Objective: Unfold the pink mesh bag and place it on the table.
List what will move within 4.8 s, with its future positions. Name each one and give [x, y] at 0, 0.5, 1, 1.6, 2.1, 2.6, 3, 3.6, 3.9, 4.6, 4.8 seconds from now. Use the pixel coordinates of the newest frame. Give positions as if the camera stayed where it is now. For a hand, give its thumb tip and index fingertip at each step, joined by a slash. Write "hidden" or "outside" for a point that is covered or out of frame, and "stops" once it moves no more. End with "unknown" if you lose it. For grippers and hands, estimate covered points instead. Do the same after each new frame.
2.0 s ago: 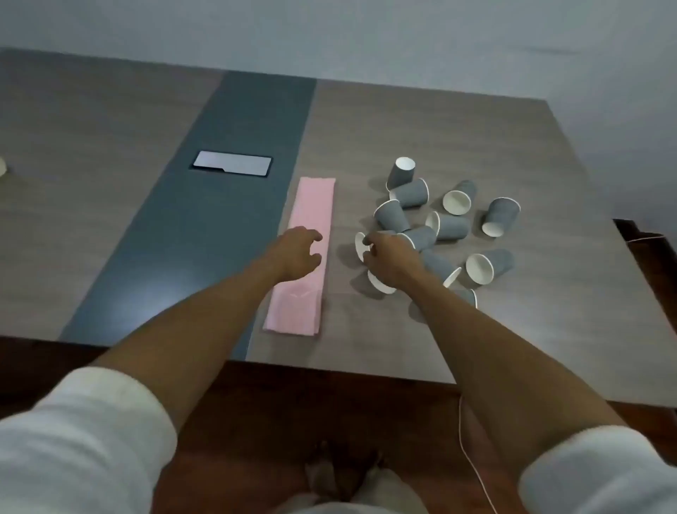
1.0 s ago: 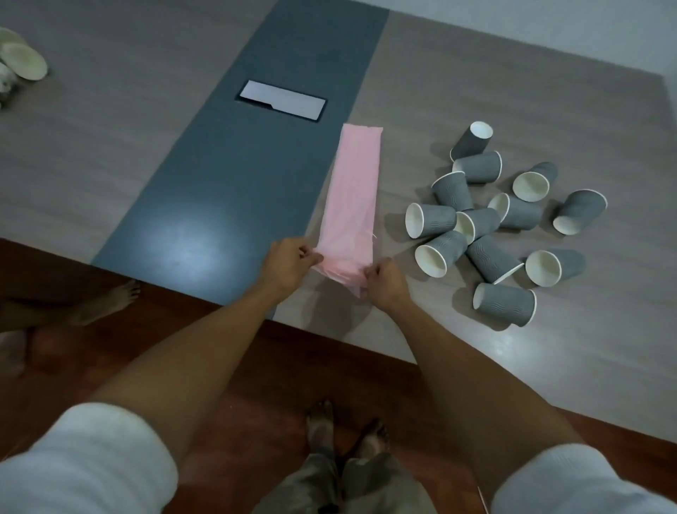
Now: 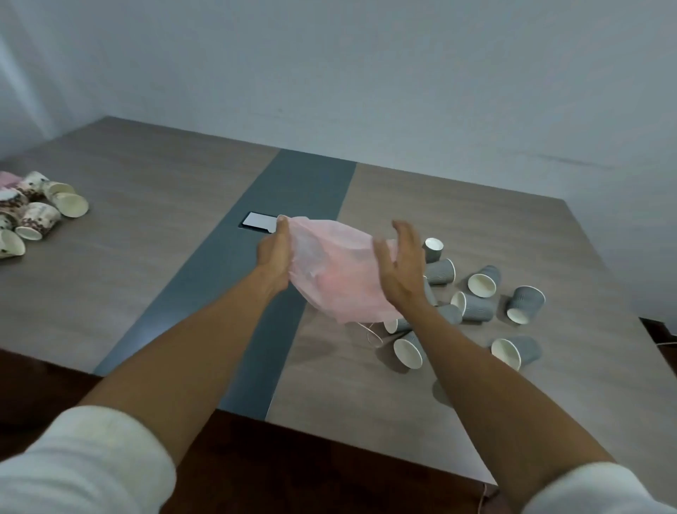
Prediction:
pink mesh bag: [341, 270] [344, 292] [345, 294] [346, 298] [354, 326] [320, 283] [318, 286] [331, 235] [330, 272] [341, 254] [349, 251]
left hand: [282, 218]/[298, 235] [254, 279]/[258, 276] [274, 251]/[289, 256] [256, 267]/[264, 278] [324, 296]/[333, 284] [286, 226]/[284, 228] [265, 259]/[276, 246] [263, 246]/[266, 210] [272, 276]/[278, 247] [294, 256]/[296, 228] [315, 254]/[306, 230]
right hand: [378, 238]/[394, 224] [411, 267]/[408, 260] [416, 288]/[416, 288] [418, 263]/[393, 276] [391, 264]/[381, 282] [362, 300]/[377, 291] [374, 273]/[366, 268] [391, 250]/[381, 206] [372, 289]/[361, 253] [389, 263]/[386, 233] [397, 268]/[389, 248]

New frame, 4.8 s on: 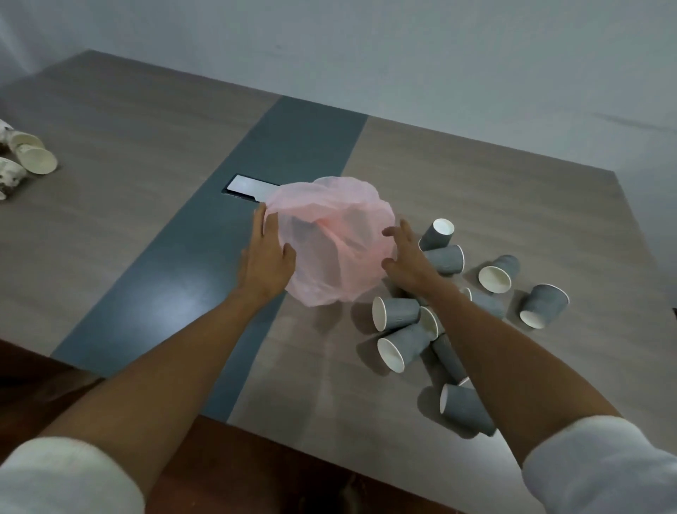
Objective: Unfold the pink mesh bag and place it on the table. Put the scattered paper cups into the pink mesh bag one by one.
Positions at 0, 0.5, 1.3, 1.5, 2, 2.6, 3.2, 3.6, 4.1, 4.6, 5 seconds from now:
pink mesh bag: [331, 241] [339, 253] [350, 249] [354, 247] [356, 240] [345, 232] [332, 268] [325, 299] [318, 301] [329, 291] [336, 287]
gray paper cup: [395, 314] [386, 311] [328, 267] stops
gray paper cup: [418, 286] [418, 286] [418, 286] [419, 286] [390, 226] [340, 264] stops
gray paper cup: [467, 408] [467, 408] [467, 408] [467, 408] [467, 408] [467, 408] [467, 408] [447, 456] [398, 337] [352, 298] [345, 297]
left hand: [287, 245]/[278, 213] [300, 255]/[304, 222] [330, 247]/[322, 196] [325, 247]/[322, 191] [334, 237]/[328, 181] [343, 240]/[333, 191] [338, 297]/[312, 250] [322, 341]/[306, 285] [325, 325]/[308, 264] [336, 308]/[323, 252] [337, 285]/[335, 249]
right hand: [390, 263]/[384, 237] [388, 311]/[383, 313] [406, 252]/[399, 247] [415, 276]/[416, 268] [414, 218]/[415, 225] [377, 243]/[371, 248] [419, 426]/[440, 399] [446, 465]/[449, 431] [384, 353]/[408, 325] [346, 285]/[361, 281] [373, 309]/[380, 298]

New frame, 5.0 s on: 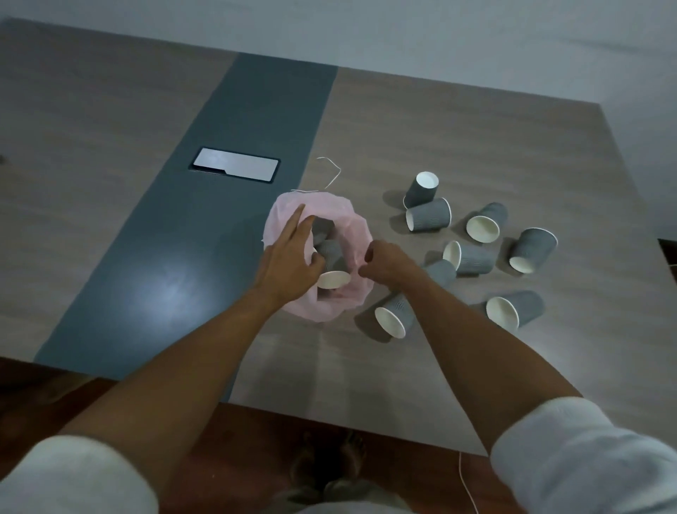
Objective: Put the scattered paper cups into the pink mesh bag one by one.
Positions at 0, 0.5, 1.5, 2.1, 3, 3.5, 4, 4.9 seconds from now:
pink mesh bag: [319, 255] [318, 256] [323, 244] [349, 184] [370, 171] [372, 168] [370, 179] [365, 175]
gray paper cup: [397, 316] [380, 286] hidden [342, 164] [342, 164] [342, 164] [342, 164] hidden
gray paper cup: [421, 189] [421, 189] [421, 189] [421, 189] [437, 165] [356, 181] [348, 200] hidden
gray paper cup: [428, 215] [428, 215] [428, 215] [428, 215] [428, 215] [428, 215] [428, 215] [355, 144]
left hand: [319, 253]/[313, 215] [289, 244]/[298, 217] [303, 204]/[307, 202] [305, 153]/[302, 119] [337, 169]/[333, 136] [345, 172]/[346, 140] [334, 169]/[341, 157] [333, 148]/[341, 120]
right hand: [361, 274]/[367, 262] [383, 268]/[376, 261] [389, 221]/[389, 222] [398, 166]/[403, 166] [434, 160]/[451, 150] [363, 174]/[367, 166] [440, 200]/[448, 195] [369, 161]/[366, 165]

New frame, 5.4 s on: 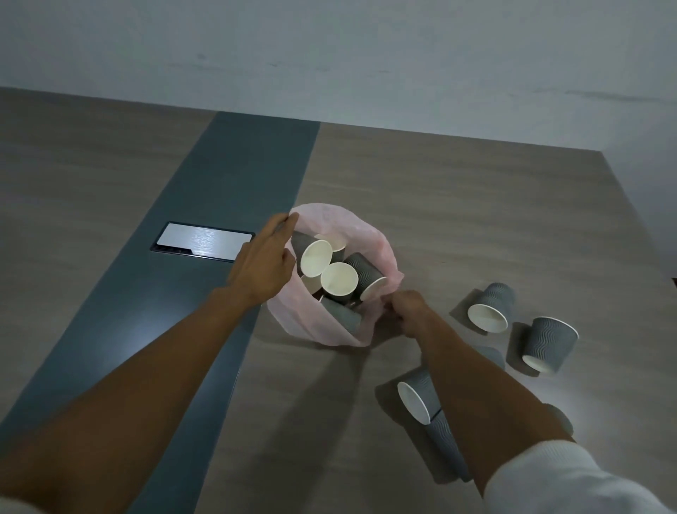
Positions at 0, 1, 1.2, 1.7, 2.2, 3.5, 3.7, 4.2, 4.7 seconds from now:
pink mesh bag: [334, 276] [432, 273] [436, 276] [438, 287] [444, 286] [444, 291] [443, 290] [443, 289] [445, 294]
gray paper cup: [492, 307] [492, 307] [492, 307] [503, 304] [436, 271] [409, 307] stops
gray paper cup: [549, 344] [549, 344] [549, 344] [549, 344] [549, 344] [575, 249] [466, 242] [406, 278] [406, 278]
gray paper cup: [489, 358] [489, 358] [489, 358] [489, 358] [489, 358] [489, 358] [489, 358] [489, 358] [477, 367]
left hand: [286, 249]/[291, 214] [367, 284]/[353, 265] [373, 288]/[353, 267] [377, 295]/[355, 262] [384, 306]/[364, 252] [401, 315]/[366, 249] [404, 308]/[365, 242] [405, 314]/[366, 244] [404, 322]/[365, 253]
right hand: [382, 303]/[381, 301] [512, 256]/[507, 247] [531, 278]/[522, 273] [518, 316]/[519, 304] [479, 288]/[466, 277] [562, 270]/[571, 269] [466, 271]/[476, 270] [467, 295]/[464, 299] [486, 365]/[475, 351]

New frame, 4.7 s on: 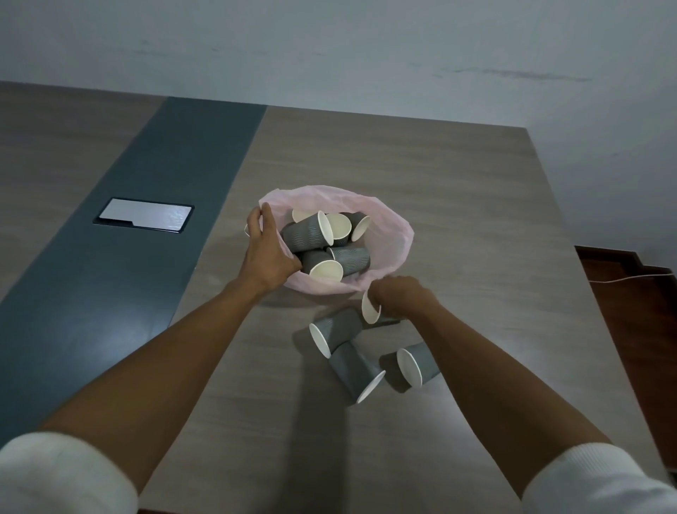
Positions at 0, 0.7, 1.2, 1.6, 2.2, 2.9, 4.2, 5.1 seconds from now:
pink mesh bag: [336, 240] [335, 230] [336, 238] [334, 239] [335, 231] [323, 230] [352, 272] [348, 280]
gray paper cup: [379, 308] [361, 232] [377, 241] stops
gray paper cup: [335, 332] [335, 332] [328, 335] [330, 292] [301, 202] [307, 250] stops
gray paper cup: [358, 372] [358, 372] [358, 372] [358, 372] [358, 372] [358, 372] [358, 372] [342, 339]
left hand: [301, 265]/[263, 205] [300, 249]/[264, 188] [300, 259]/[261, 200] [298, 261]/[257, 201] [289, 246]/[266, 185] [282, 242]/[258, 184] [304, 292]/[274, 234] [310, 325]/[275, 263]
right hand: [381, 304]/[376, 294] [375, 244]/[372, 227] [317, 342]/[337, 318] [334, 276]/[342, 292] [326, 207]/[323, 201] [371, 226]/[396, 211] [414, 276]/[423, 250] [368, 321]/[371, 328]

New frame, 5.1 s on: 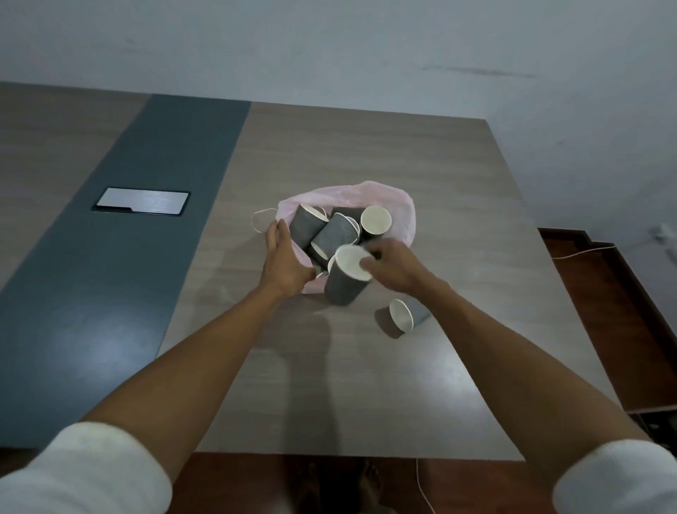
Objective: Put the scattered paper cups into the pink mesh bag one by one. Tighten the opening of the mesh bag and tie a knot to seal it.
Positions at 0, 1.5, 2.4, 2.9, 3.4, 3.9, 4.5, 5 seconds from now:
pink mesh bag: [347, 233] [348, 238] [346, 237] [345, 232] [347, 211] [375, 205] [380, 222] [377, 228]
gray paper cup: [348, 274] [377, 217] [377, 217] [377, 217] [377, 217] hidden hidden hidden
gray paper cup: [408, 313] [395, 278] [337, 244] [337, 244] hidden hidden hidden hidden
left hand: [317, 274]/[283, 223] [323, 255]/[287, 207] [286, 216]/[283, 200] [295, 216]/[284, 209] [253, 175]/[244, 181] [265, 152]/[272, 147] [281, 162]/[284, 156] [260, 161]/[265, 151]
right hand: [368, 262]/[370, 269] [407, 267]/[411, 274] [403, 208]/[415, 215] [392, 203]/[397, 198] [439, 168]/[447, 175] [517, 160]/[509, 143] [484, 199]/[491, 176] [497, 170]/[499, 193]

